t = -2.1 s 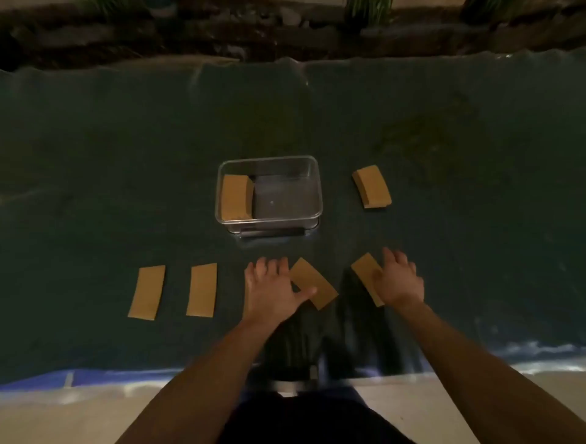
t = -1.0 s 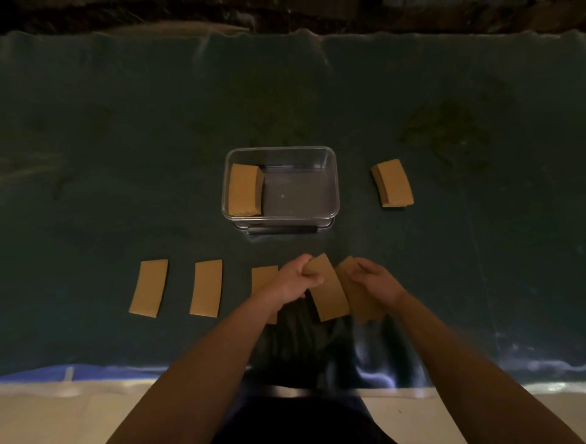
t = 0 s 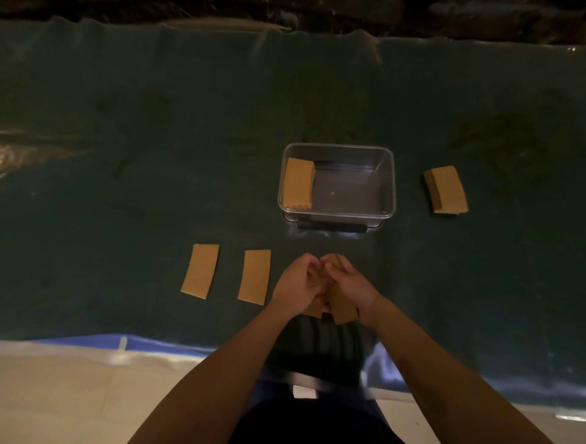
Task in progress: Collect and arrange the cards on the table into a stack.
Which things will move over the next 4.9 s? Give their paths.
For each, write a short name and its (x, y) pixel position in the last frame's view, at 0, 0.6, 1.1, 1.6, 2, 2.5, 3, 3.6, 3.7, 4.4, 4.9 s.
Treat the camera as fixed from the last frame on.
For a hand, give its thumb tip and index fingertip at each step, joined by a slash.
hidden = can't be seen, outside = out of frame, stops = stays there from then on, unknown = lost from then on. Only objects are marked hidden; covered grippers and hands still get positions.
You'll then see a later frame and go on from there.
brown cardboard card bunch: (341, 298) (320, 279) (314, 280) (300, 278) (287, 277) (289, 273) (289, 276) (294, 266) (300, 265) (342, 262) (364, 270)
brown cardboard card: (314, 298) (307, 286) (304, 285) (291, 276) hidden hidden hidden hidden hidden hidden hidden
brown cardboard card: (255, 276) (258, 271) (257, 275) (271, 271) (280, 276) hidden hidden hidden hidden hidden hidden
brown cardboard card: (201, 270) (201, 270) (201, 270) (201, 270) (201, 270) (208, 264) (206, 268) (285, 265) (295, 265) hidden hidden
left hand: (325, 279)/(318, 267) (271, 280)/(242, 259) (256, 268)/(248, 265) (274, 266)/(272, 260) (283, 273)/(267, 275) (222, 254)/(212, 252) (211, 265)/(190, 257) (275, 243)/(279, 254) (284, 244)/(284, 262) (345, 304)/(365, 216) (365, 315)/(389, 217)
right hand: (324, 264)/(319, 261) (304, 284)/(328, 261) (309, 282)/(316, 255) (285, 268)/(284, 261) (276, 261)/(272, 252) (278, 259)/(278, 244) (279, 261)/(278, 246) (282, 246)/(288, 238) (290, 244)/(292, 232) (321, 245)/(316, 230) (367, 217)/(331, 235)

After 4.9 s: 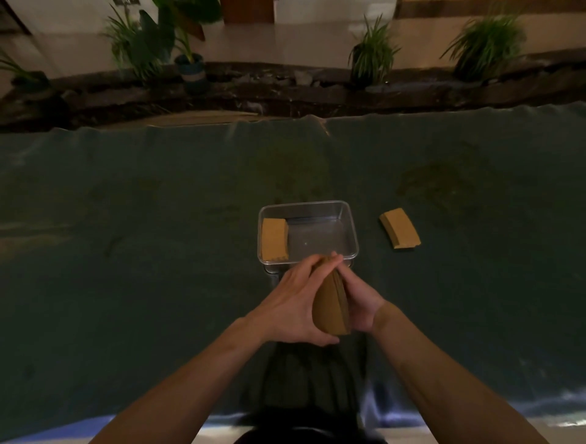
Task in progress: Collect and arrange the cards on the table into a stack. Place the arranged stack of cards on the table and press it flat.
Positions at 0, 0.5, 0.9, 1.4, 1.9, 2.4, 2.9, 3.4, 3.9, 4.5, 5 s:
brown cardboard card bunch: (331, 300) (327, 291) (318, 296) (308, 304) (298, 298) (341, 278) (418, 237) (407, 224) (401, 224) hidden hidden
left hand: (338, 340)/(341, 253) (341, 331)/(336, 244) (326, 265)/(322, 254) (324, 278)/(322, 263) (308, 262)/(310, 258) (337, 263)/(339, 263) (410, 225)/(402, 229) (396, 221)/(397, 224) (389, 223)/(395, 230) (390, 222)/(388, 230) (393, 236)/(402, 231)
right hand: (326, 256)/(302, 276) (322, 277)/(303, 281) (303, 313)/(303, 295) (291, 327)/(294, 307) (281, 312)/(284, 303) (345, 277)/(315, 281) (425, 239)/(422, 239) (417, 223)/(420, 221) (412, 222)/(413, 225) (398, 225)/(404, 229) (394, 241)/(410, 230)

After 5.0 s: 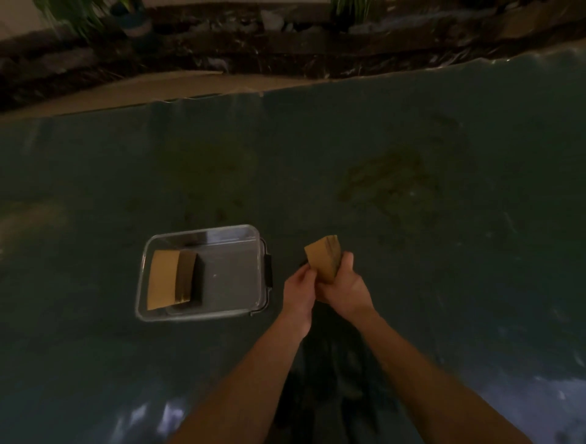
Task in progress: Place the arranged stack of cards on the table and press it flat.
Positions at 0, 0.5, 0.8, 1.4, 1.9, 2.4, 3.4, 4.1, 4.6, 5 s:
thick stack of brown cards: (324, 259) (247, 333) (172, 389) (166, 388) (166, 398) (166, 399) (164, 390) (164, 393) (161, 394) (157, 394)
left hand: (314, 272)/(326, 265) (253, 357)/(232, 316) (177, 409)/(166, 371) (172, 400)/(160, 369) (166, 438)/(148, 386) (160, 437)/(146, 386) (126, 380)/(135, 382) (123, 386)/(138, 385) (122, 388)/(137, 371) (154, 442)/(151, 397)
right hand: (312, 281)/(335, 265) (229, 369)/(244, 333) (164, 404)/(160, 394) (157, 400)/(162, 372) (144, 412)/(163, 378) (145, 410)/(161, 379) (154, 413)/(168, 378) (153, 413)/(170, 385) (155, 412)/(170, 386) (156, 407)/(174, 385)

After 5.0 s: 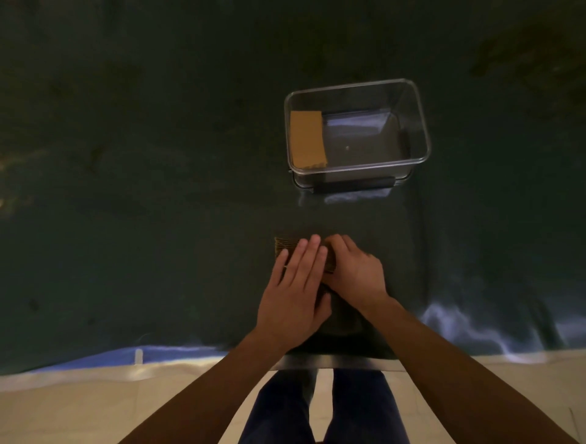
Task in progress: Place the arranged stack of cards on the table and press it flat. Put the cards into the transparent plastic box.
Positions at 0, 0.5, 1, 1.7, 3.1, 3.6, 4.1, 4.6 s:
thick stack of brown cards: (309, 255) (313, 254) (311, 256) (313, 257) (315, 258) (318, 255) (315, 256) (340, 165)
left hand: (326, 290)/(320, 247) (318, 299)/(323, 250) (330, 297)/(346, 248) (285, 290)/(285, 238) (297, 280)/(288, 240) (301, 268)/(294, 239) (294, 265)/(289, 240) (329, 170)/(324, 158)
right hand: (316, 264)/(327, 246) (323, 270)/(327, 246) (332, 262)/(331, 246) (319, 275)/(325, 245) (316, 277)/(331, 247) (320, 271)/(333, 242) (319, 270)/(333, 248) (338, 185)/(349, 174)

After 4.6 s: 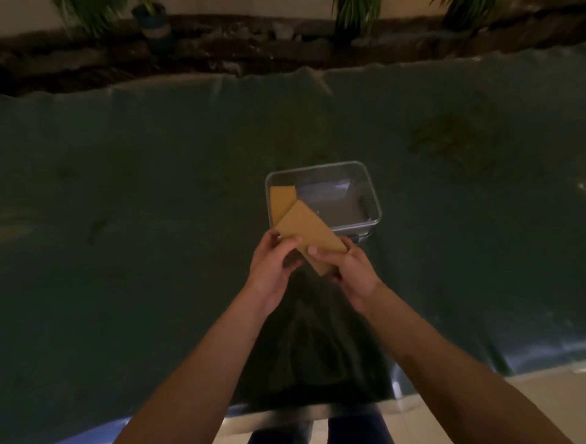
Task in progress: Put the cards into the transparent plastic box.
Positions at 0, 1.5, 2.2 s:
thick stack of brown cards: (309, 236) (348, 204) (349, 203)
left hand: (301, 240)/(297, 231) (344, 196)/(336, 197) (344, 199)/(345, 200)
right hand: (308, 253)/(318, 241) (366, 178)/(358, 189) (365, 178)/(356, 188)

